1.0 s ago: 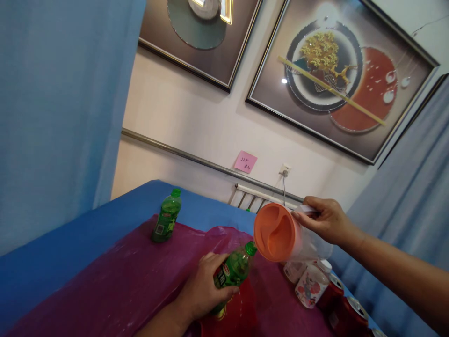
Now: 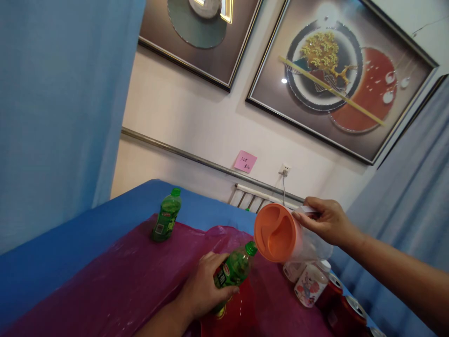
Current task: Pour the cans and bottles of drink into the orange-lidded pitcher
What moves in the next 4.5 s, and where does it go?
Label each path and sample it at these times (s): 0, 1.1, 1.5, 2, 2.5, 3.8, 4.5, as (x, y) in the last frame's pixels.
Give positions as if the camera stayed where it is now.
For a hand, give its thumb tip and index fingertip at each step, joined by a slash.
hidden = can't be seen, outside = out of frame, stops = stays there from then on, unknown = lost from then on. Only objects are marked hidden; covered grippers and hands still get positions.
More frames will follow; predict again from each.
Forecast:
clear pitcher with orange lid: (291, 238) (293, 240) (293, 240) (289, 240) (269, 241) (273, 242) (273, 242)
green plastic tea bottle: (232, 272) (232, 273) (233, 273) (231, 272) (230, 263) (238, 269) (334, 301)
left hand: (233, 292)/(234, 261) (233, 293)/(234, 261) (233, 294)/(235, 262) (232, 290)/(232, 258) (230, 275)/(228, 249) (232, 294)/(229, 256) (230, 257)/(225, 247)
right hand: (293, 214)/(313, 222) (295, 215)/(316, 224) (295, 216)/(316, 224) (299, 214)/(314, 226) (295, 232)/(291, 248) (236, 294)/(241, 259) (322, 306)/(336, 304)

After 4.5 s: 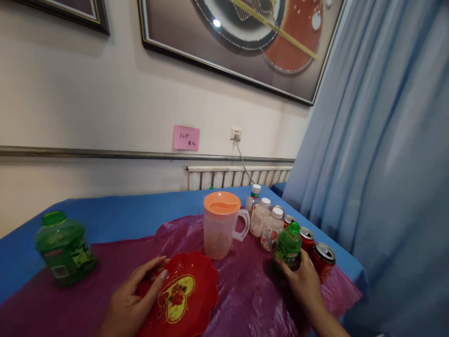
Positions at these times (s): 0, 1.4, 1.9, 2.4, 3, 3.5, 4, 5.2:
green plastic tea bottle: (65, 250) hidden (126, 247) (195, 268) (271, 291) (261, 281) (260, 276) (247, 288)

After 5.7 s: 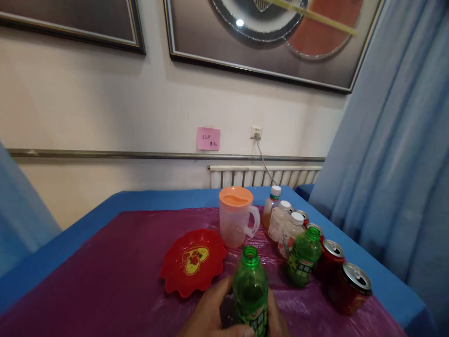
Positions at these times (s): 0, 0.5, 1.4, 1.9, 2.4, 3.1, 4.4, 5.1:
clear pitcher with orange lid: (235, 217) (235, 217) (226, 221) (227, 214) (228, 206) (217, 209) (207, 210) (204, 211)
green plastic tea bottle: (250, 295) (228, 281) (188, 243) (189, 247) (194, 250) (194, 254) stops
left hand: (254, 336)/(255, 284) (231, 310)/(230, 259) (191, 252)/(186, 234) (191, 257)/(187, 235) (195, 263)/(191, 239) (197, 268)/(194, 241) (196, 271)/(194, 247) (196, 272)/(194, 249)

